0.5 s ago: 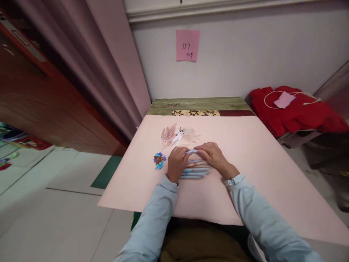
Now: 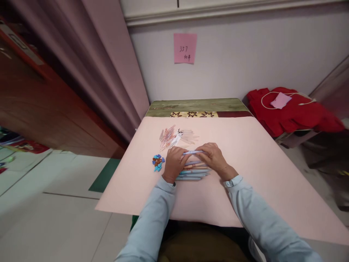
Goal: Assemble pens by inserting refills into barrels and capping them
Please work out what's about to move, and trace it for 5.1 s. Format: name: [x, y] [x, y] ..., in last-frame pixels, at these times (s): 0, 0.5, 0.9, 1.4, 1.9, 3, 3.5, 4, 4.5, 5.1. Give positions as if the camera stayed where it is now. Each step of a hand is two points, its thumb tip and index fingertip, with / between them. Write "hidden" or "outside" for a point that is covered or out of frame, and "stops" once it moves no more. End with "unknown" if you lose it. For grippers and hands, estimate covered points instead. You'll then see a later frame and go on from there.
light blue-violet pen: [192, 153] [188, 145] [186, 145] [185, 144] [188, 148] [192, 151] [191, 150] [192, 149] [192, 151] [192, 147]
left hand: [190, 154]/[189, 154] [189, 145]/[188, 144] [190, 146]/[192, 144] [188, 142]/[189, 147] [187, 148]/[189, 147] [188, 152]/[189, 153] [187, 155]/[188, 155] [187, 151]/[189, 149] [190, 151]/[190, 153] [189, 149]/[190, 149]
right hand: [197, 153]/[196, 152] [195, 146]/[192, 154] [192, 144]/[195, 157] [191, 147]/[193, 152] [193, 148]/[192, 150] [196, 150]/[201, 156] [196, 152]/[198, 152] [197, 149]/[197, 149] [196, 148]/[199, 156] [199, 147]/[197, 147]

